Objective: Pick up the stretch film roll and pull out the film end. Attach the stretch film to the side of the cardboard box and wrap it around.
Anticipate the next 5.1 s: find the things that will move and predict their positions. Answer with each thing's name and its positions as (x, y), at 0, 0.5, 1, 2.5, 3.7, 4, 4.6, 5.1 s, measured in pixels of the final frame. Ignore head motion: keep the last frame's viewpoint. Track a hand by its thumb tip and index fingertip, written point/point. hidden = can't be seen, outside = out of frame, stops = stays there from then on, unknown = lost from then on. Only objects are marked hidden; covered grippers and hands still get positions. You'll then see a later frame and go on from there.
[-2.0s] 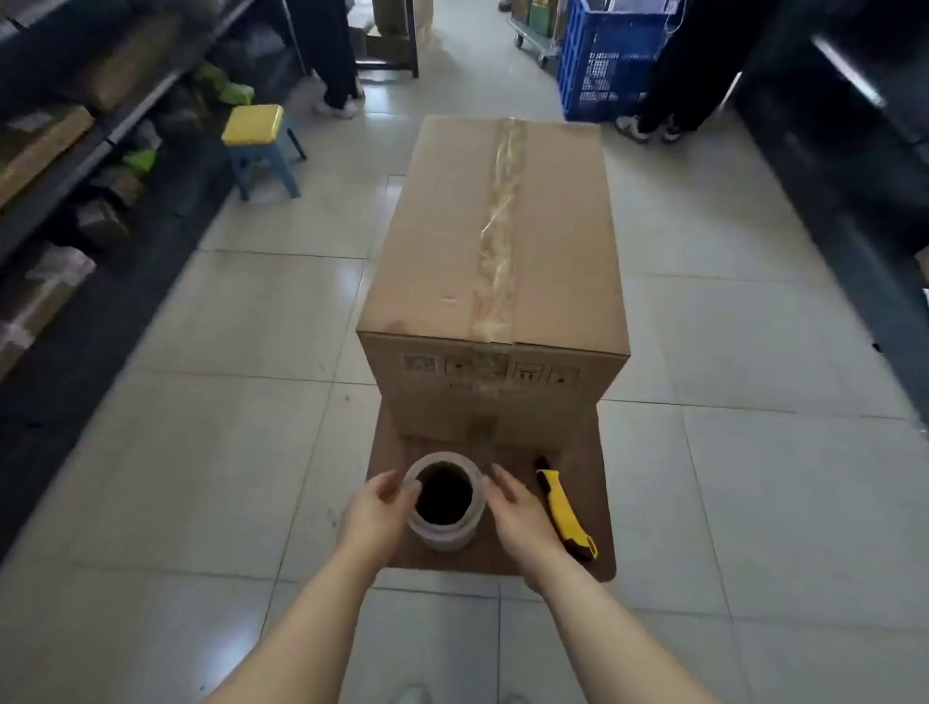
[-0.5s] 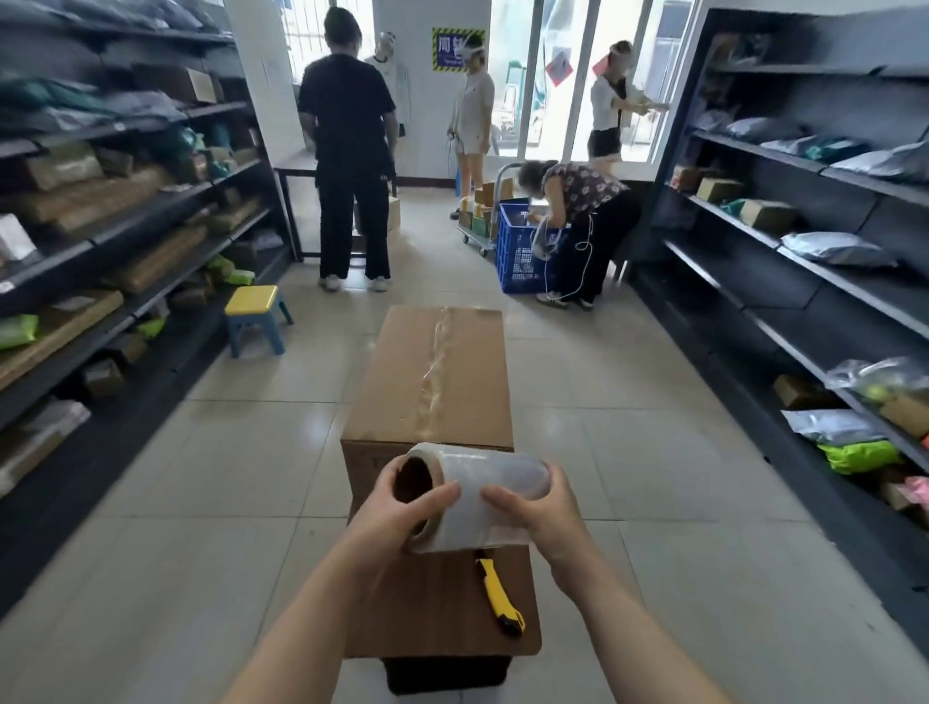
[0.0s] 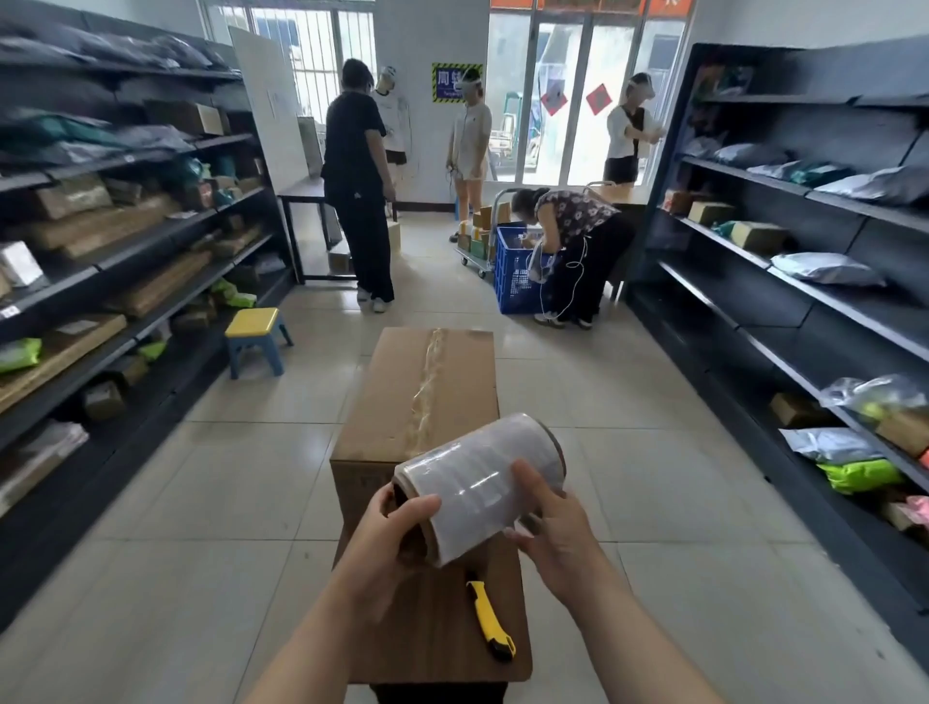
clear stretch film roll: (479, 488) (502, 486) (505, 503) (506, 532) (513, 522) (510, 539) (518, 528) (488, 529)
left hand: (445, 506)/(437, 480) (461, 481)/(455, 469) (459, 488)/(462, 497) (420, 442)/(427, 453) (485, 519)/(480, 468) (484, 535)/(480, 484) (419, 523)/(429, 530) (400, 530)/(395, 530)
right hand: (503, 468)/(506, 462) (514, 467)/(500, 449) (513, 483)/(511, 460) (507, 498)/(506, 483) (566, 463)/(520, 474) (549, 480)/(541, 500) (564, 486)/(556, 507) (514, 499)/(518, 505)

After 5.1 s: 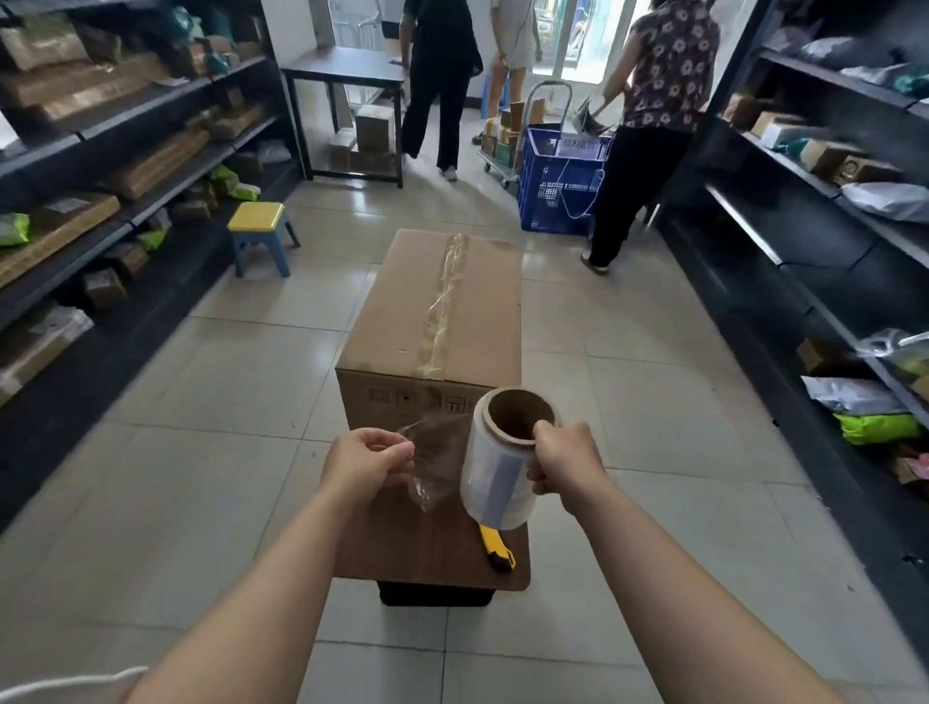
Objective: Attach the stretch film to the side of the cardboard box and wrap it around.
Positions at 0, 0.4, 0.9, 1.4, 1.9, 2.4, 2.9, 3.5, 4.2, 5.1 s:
clear stretch film roll: (507, 457) (485, 459) (479, 450) (474, 449) (479, 449) (484, 454) (511, 454) stops
left hand: (411, 450)/(406, 450) (398, 427)/(396, 429) (400, 416)/(398, 414) (393, 400)/(383, 412) (418, 421)/(428, 424) (428, 410)/(440, 419) (428, 409)/(441, 419) (430, 414)/(440, 427) (504, 414)/(490, 430) (496, 419)/(487, 429)
right hand: (539, 429)/(541, 435) (503, 454)/(515, 449) (489, 455)/(508, 461) (479, 451)/(497, 458) (485, 452)/(502, 458) (487, 455)/(506, 468) (525, 457)/(536, 467) (520, 456)/(543, 462) (519, 452)/(536, 461) (547, 446)/(524, 456)

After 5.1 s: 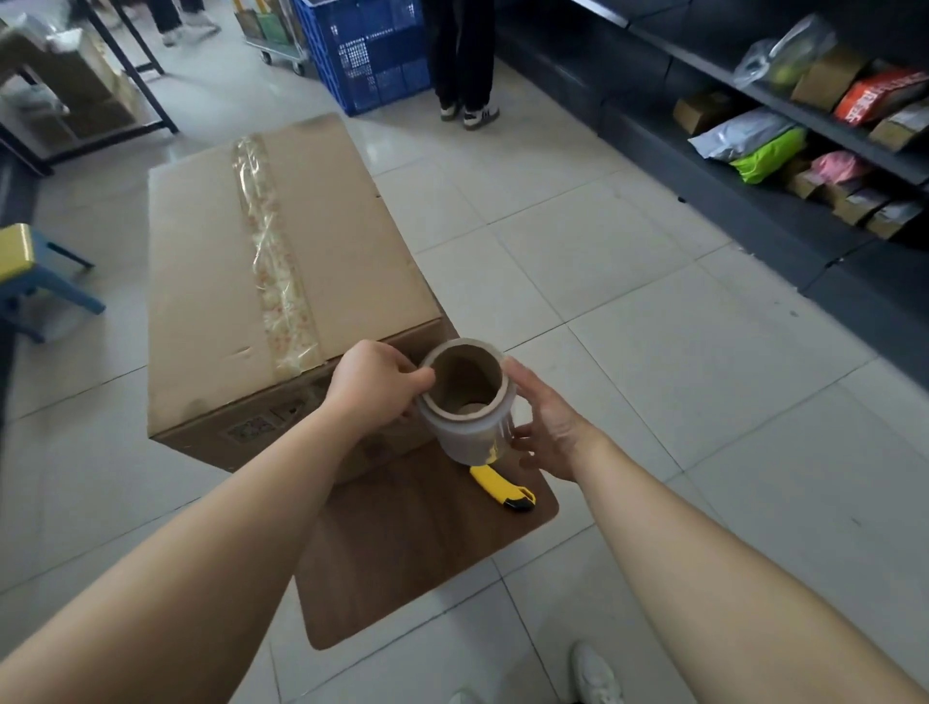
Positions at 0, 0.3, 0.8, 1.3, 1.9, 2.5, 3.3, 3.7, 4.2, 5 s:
clear stretch film roll: (467, 401) (472, 399) (473, 399) (481, 383) (481, 337) (476, 326) (480, 310) (476, 284) (468, 270) (448, 238)
left hand: (429, 372)/(424, 391) (435, 367)/(432, 384) (389, 380)/(398, 416) (368, 395)/(370, 403) (379, 381)/(375, 402) (405, 383)/(393, 389) (509, 231)/(495, 268) (502, 233)/(504, 245) (495, 233)/(480, 240) (472, 228)/(459, 217)
right hand: (511, 368)/(489, 396) (506, 360)/(483, 406) (502, 369)/(471, 395) (517, 360)/(481, 383) (525, 324)/(492, 339) (521, 311)/(486, 327) (504, 303)/(473, 315) (495, 303)/(473, 310) (490, 283)/(465, 288) (475, 250)/(447, 259)

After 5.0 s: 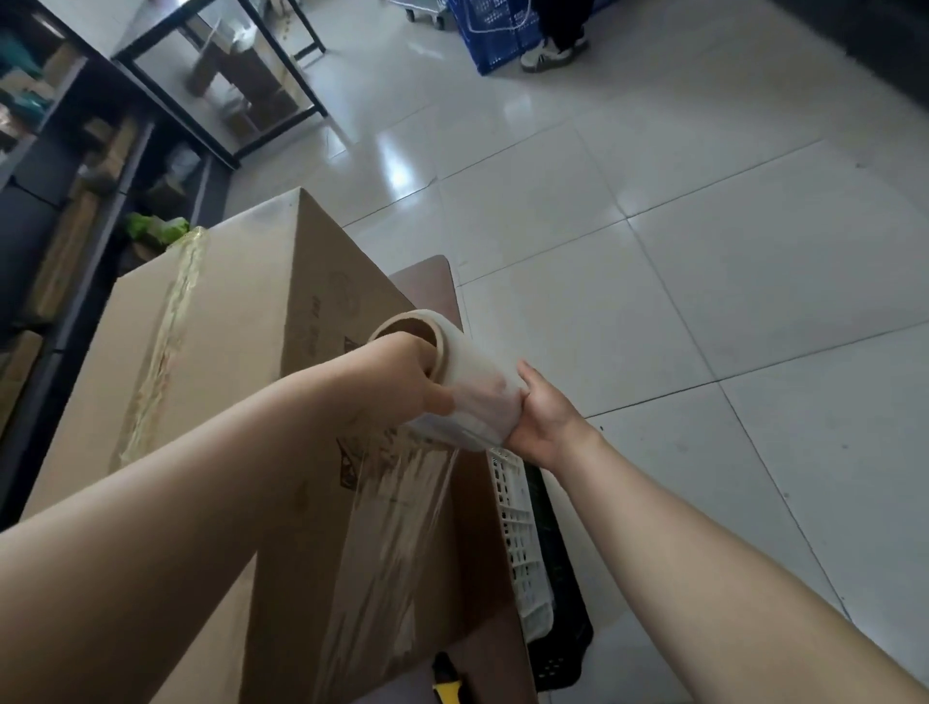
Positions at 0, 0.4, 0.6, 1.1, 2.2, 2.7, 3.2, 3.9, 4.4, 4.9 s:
clear stretch film roll: (449, 382) (441, 368) (433, 348) (442, 321) (429, 265) (419, 248) (406, 228) (386, 223) (365, 227) (337, 228)
left hand: (457, 405)/(425, 399) (456, 301)/(452, 324) (452, 315)/(431, 329) (467, 257)/(432, 289) (438, 227)/(422, 238) (428, 169)/(423, 199) (417, 200)/(400, 209) (389, 183)/(378, 192) (358, 164)/(362, 189) (344, 193)/(337, 208)
right hand: (517, 367)/(472, 379) (494, 364)/(464, 367) (492, 361)/(462, 362) (490, 317)/(461, 330) (484, 284)/(461, 285) (459, 249)/(439, 266) (454, 252)/(430, 253) (425, 224)/(406, 245) (402, 230)/(389, 249) (370, 231)/(359, 247)

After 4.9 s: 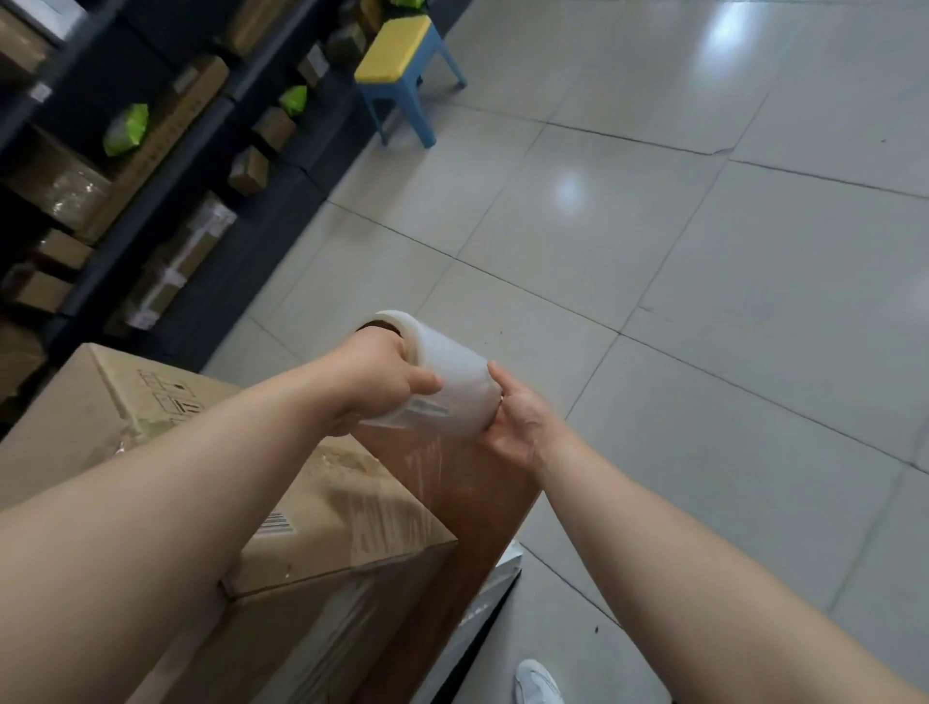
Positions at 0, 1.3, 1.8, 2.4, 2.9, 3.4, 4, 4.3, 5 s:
clear stretch film roll: (425, 375) (347, 331) (319, 323) (279, 317) (258, 338) (222, 351) (199, 363) (192, 375) (150, 415)
left hand: (447, 377)/(424, 387) (340, 292)/(336, 304) (310, 269)/(308, 283) (271, 290)/(240, 289) (243, 283)/(249, 307) (220, 319)/(207, 335) (178, 329)/(165, 330) (184, 340)/(168, 350) (135, 370)/(130, 381)
right hand: (487, 364)/(456, 377) (404, 323)/(386, 334) (369, 309)/(351, 330) (338, 312)/(322, 331) (305, 320)/(293, 344) (267, 337)/(262, 364) (257, 353)/(248, 363) (231, 355)/(232, 382) (189, 397)/(193, 421)

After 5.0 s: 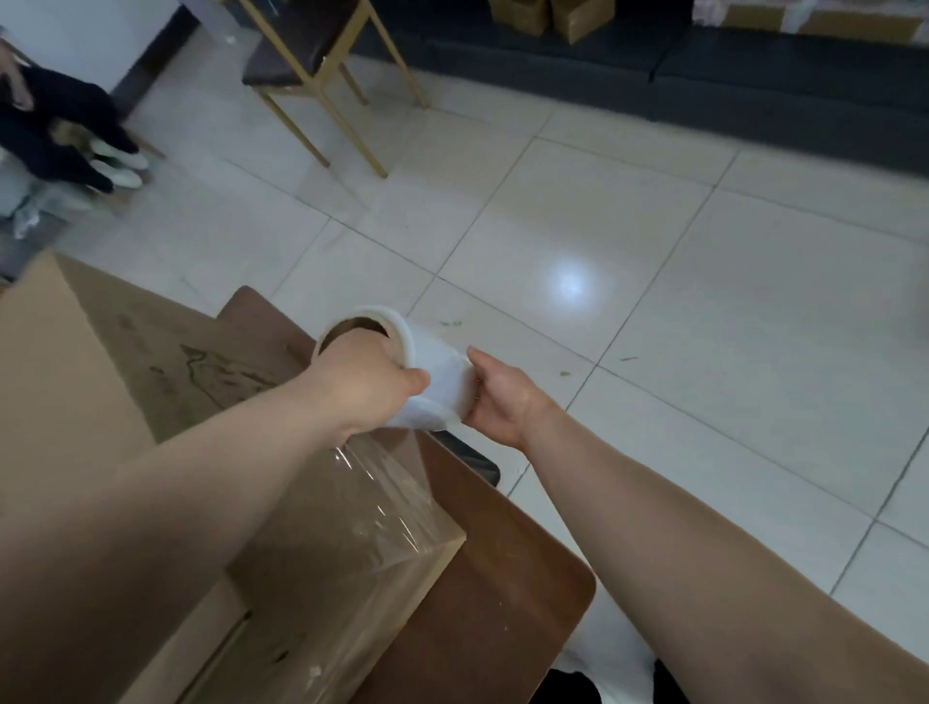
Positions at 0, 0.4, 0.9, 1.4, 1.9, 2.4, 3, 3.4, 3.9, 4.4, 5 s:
clear stretch film roll: (401, 370) (394, 369) (348, 329) (324, 320) (310, 303) (278, 294) (249, 294) (240, 280) (215, 267) (193, 273) (157, 296)
left hand: (427, 370)/(405, 380) (393, 312)/(387, 332) (362, 332)/(345, 342) (322, 290)/(308, 312) (288, 245)/(290, 278) (287, 262)/(275, 288) (249, 255)/(239, 281) (219, 212)/(220, 244) (211, 224)/(207, 246) (164, 226)/(169, 240) (127, 239)/(138, 259)
right hand: (465, 353)/(439, 365) (440, 341)/(422, 347) (405, 304)/(388, 318) (373, 296)/(356, 313) (348, 289)/(337, 300) (322, 277)/(314, 306) (310, 285)/(294, 297) (277, 269)/(271, 296) (254, 259)/(250, 286) (230, 268)/(224, 287) (186, 292)/(194, 318)

